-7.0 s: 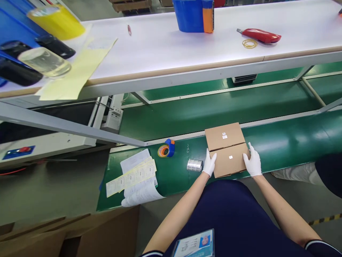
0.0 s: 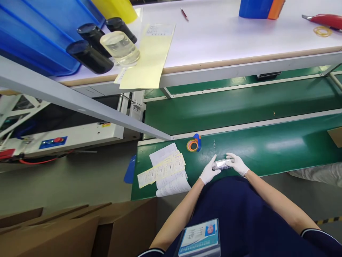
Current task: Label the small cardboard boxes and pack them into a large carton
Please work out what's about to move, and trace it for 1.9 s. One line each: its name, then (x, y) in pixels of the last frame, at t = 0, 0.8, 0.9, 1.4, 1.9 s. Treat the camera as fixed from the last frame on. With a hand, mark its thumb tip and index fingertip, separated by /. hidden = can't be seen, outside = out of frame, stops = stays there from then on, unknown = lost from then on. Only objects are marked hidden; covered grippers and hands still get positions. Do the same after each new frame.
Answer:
left hand: (221, 170)/(215, 155) (223, 166)/(223, 163) (222, 165)/(223, 163) (221, 162)/(222, 162) (221, 161)/(223, 161)
right hand: (227, 163)/(226, 154) (228, 166)/(227, 157) (229, 165)/(228, 157) (232, 161)/(230, 162) (229, 160)/(226, 153)

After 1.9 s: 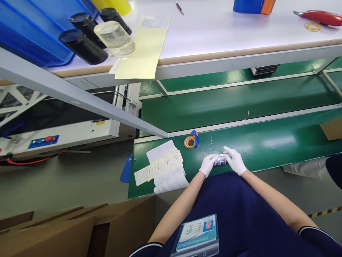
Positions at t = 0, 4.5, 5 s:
curled silver label sheet: (220, 160) (235, 149) (235, 149)
small cardboard box: hidden outside (284, 135)
right hand: (226, 155)/(223, 148) (264, 144)/(260, 138) (299, 124)/(306, 112)

